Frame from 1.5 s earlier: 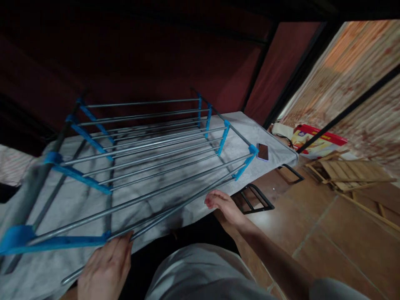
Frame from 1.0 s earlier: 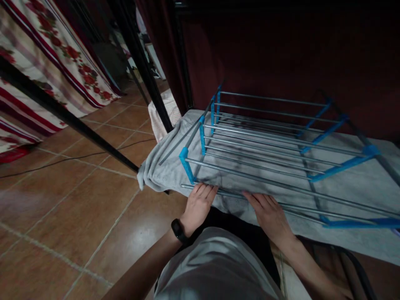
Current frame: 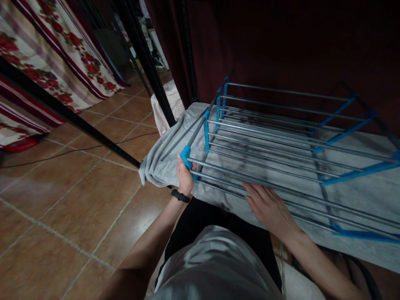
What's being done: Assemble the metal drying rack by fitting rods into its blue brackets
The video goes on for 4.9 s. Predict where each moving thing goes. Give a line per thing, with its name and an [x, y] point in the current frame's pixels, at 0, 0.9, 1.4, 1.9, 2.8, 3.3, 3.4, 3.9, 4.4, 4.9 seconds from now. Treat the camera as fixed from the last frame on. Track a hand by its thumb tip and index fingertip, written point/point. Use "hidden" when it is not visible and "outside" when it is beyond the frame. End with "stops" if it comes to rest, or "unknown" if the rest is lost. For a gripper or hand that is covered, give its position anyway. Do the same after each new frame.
loose metal rod: [272, 198] [272, 197] [275, 198] [277, 200] [279, 194] [279, 194] [280, 196] [283, 197] [280, 196] [278, 198]
right hand: [250, 200]/[238, 185] [200, 177]/[190, 168] unknown

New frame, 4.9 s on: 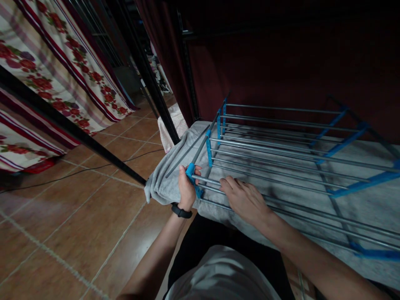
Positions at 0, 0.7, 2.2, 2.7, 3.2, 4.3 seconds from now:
loose metal rod: [284, 212] [284, 212] [284, 200] [280, 203] stops
right hand: [227, 190]/[222, 188] [226, 189]/[222, 188] [256, 196]/[260, 193] [242, 224]/[237, 215] [246, 214]/[239, 209] [249, 213]/[238, 205]

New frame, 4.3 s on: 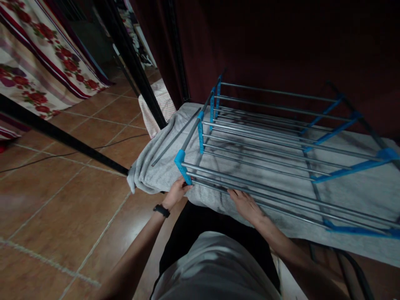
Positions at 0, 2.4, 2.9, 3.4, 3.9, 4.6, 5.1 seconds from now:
metal drying rack with blue brackets: [259, 152] hidden hidden [256, 140] [256, 140] [263, 141] [266, 139]
loose metal rod: [275, 200] [275, 190] [274, 189] [281, 193] [274, 195] stops
right hand: [237, 200]/[227, 193] [224, 176]/[220, 175] [218, 176]/[216, 173] [236, 183]/[234, 172] outside outside outside

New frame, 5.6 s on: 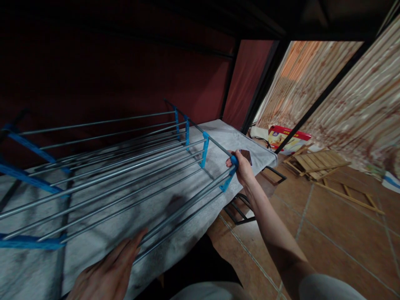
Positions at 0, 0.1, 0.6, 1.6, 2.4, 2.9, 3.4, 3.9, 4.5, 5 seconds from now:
metal drying rack with blue brackets: [144, 171] [144, 170] [145, 171] [145, 171] [135, 187] [111, 206] [120, 200] [125, 197] [128, 195] [133, 193]
loose metal rod: [166, 223] [166, 222] [166, 222] [168, 222] [157, 231] [161, 231] [168, 223] [167, 217] [163, 219] [164, 219]
left hand: [126, 260]/[143, 233] [128, 259]/[144, 232] [128, 262]/[143, 234] [128, 257]/[144, 230] [129, 262]/[150, 230] [136, 256]/[148, 230] unknown
right hand: [236, 148]/[227, 155] [237, 149]/[227, 155] [237, 149]/[227, 155] [237, 149]/[227, 154] [240, 156]/[235, 153] [185, 219]/[168, 218] [190, 213]/[173, 216] [192, 208]/[175, 210] [189, 212]/[174, 212] [184, 215]/[172, 212]

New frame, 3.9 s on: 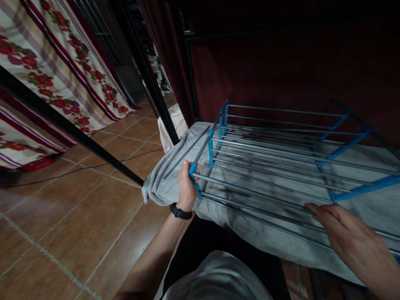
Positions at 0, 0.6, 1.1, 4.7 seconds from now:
metal drying rack with blue brackets: [272, 165] [271, 165] [272, 166] [261, 158]
right hand: [324, 226]/[304, 208] [322, 225]/[302, 208] [315, 222]/[299, 207] outside

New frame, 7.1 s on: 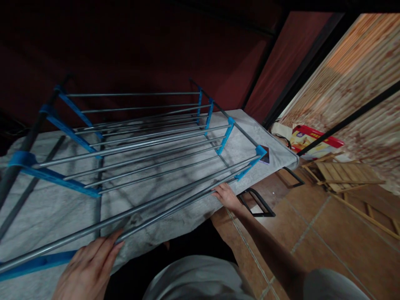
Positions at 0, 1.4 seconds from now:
left hand: [110, 255]/[123, 238] [155, 237]/[166, 221]

